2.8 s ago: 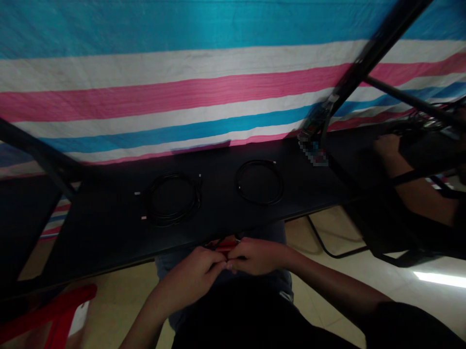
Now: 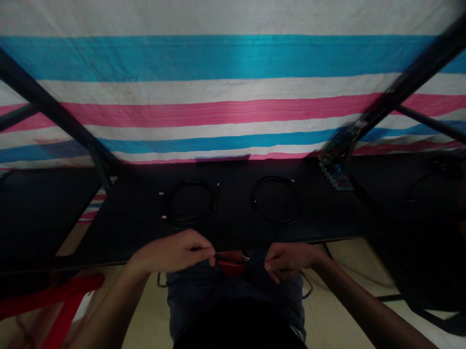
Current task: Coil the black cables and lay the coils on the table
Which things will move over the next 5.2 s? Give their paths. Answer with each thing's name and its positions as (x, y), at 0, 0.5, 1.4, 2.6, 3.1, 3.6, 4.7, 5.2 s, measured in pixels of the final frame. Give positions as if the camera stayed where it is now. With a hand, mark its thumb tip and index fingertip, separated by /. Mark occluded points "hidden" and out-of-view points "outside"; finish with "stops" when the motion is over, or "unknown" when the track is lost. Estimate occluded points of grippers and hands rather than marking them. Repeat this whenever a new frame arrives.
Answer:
black cable with plugs: (239, 261) (226, 239) (238, 256) (236, 270) (236, 267) (237, 268) (240, 274) (237, 259)
left hand: (217, 257)/(217, 273) (209, 236)/(209, 246) (231, 258)/(229, 273) (232, 274)/(231, 285) (222, 271)/(224, 282) (215, 277)/(216, 287) (224, 282)/(231, 293) (204, 266)/(213, 273)
right hand: (260, 273)/(277, 286) (240, 238)/(247, 260) (246, 259)/(252, 268) (241, 277)/(248, 285) (247, 269)/(259, 277) (256, 266)/(259, 275) (250, 278)/(253, 289) (265, 262)/(265, 269)

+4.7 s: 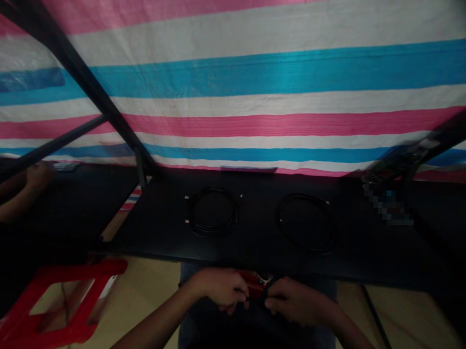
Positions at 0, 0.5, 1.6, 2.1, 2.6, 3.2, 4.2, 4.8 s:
black cable with plugs: (257, 299) (257, 281) (274, 225) (263, 209) (263, 165) (245, 191) (255, 208) (273, 217)
left hand: (240, 303)/(246, 318) (221, 281)/(230, 291) (219, 245)/(210, 254) (187, 198)/(183, 207) (198, 190)/(188, 202) (239, 227)/(256, 240) (265, 226)/(267, 226) (301, 290)/(309, 290)
right hand: (269, 307)/(271, 321) (290, 294)/(289, 303) (319, 227)/(326, 238) (356, 231)/(353, 236) (340, 229)/(335, 239) (275, 226)/(263, 235) (285, 220)/(281, 212) (290, 205)/(283, 199)

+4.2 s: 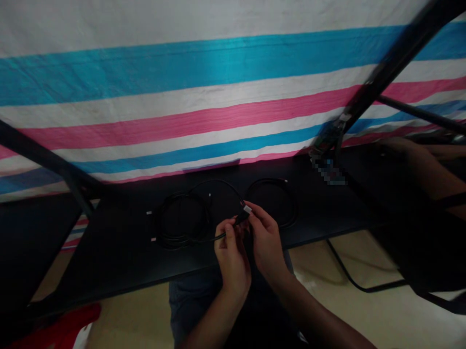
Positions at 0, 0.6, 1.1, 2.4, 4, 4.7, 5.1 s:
black cable with plugs: (217, 208) (233, 213) (232, 206) (216, 208) (167, 206) (212, 198) (256, 221)
left hand: (228, 225)/(232, 222) (265, 276)/(271, 273) (220, 205)/(224, 209) (179, 208)/(174, 219) (83, 215)/(93, 240) (181, 224)/(180, 249) unknown
right hand: (246, 212)/(242, 205) (245, 198)/(240, 193) (246, 206)/(241, 204) (253, 220)/(263, 230) (248, 275)/(241, 295) (245, 249)/(232, 255) (259, 243)/(255, 264)

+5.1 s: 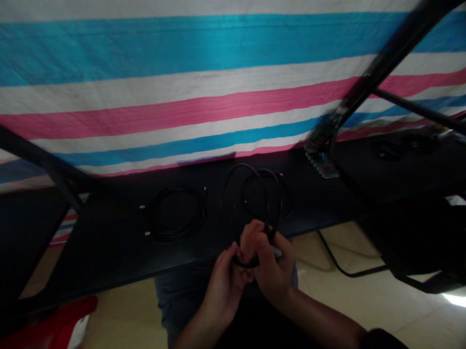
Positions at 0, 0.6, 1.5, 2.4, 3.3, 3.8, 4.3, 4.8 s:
black cable with plugs: (251, 213) (220, 243) (271, 196) (270, 196) (272, 197) (272, 197) (267, 196) (267, 196)
right hand: (254, 235)/(250, 255) (260, 274)/(250, 285) (296, 197)/(299, 189) (299, 194)/(293, 183) (294, 200)/(299, 194) (289, 199)/(295, 190) (297, 204)/(299, 196) (223, 227)/(218, 223)

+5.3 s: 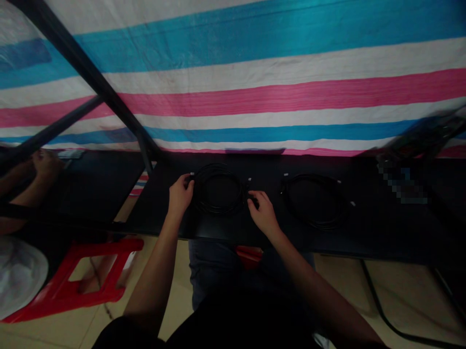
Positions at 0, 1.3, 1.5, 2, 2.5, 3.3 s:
black cable with plugs: (220, 191) (233, 182) (234, 181) (234, 182) (233, 179) (233, 184)
left hand: (192, 182)/(191, 177) (205, 177)/(203, 173) (208, 171)/(209, 175) (221, 168)/(220, 173) (221, 166)/(217, 170) (214, 173)/(210, 166)
right hand: (249, 200)/(246, 194) (256, 162)/(252, 160) (261, 165)/(257, 162) (251, 175)/(248, 166) (250, 164)/(246, 166) (250, 168)/(249, 171)

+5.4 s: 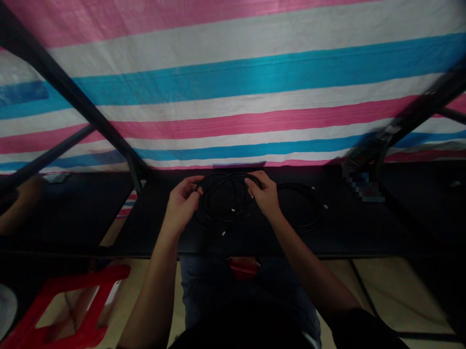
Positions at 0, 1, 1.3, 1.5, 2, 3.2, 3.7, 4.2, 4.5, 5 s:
black cable with plugs: (223, 197) (171, 189) (157, 200) (192, 219) (196, 249) (197, 271) (218, 267) (214, 260) (225, 257) (247, 279)
left hand: (201, 194)/(204, 178) (154, 174)/(147, 190) (128, 188)/(120, 205) (177, 195)/(169, 209) (201, 224)/(211, 230) (173, 234)/(183, 224) (219, 252)/(223, 235) (215, 246)/(220, 243) (228, 235)/(235, 228) (233, 278)/(235, 286)

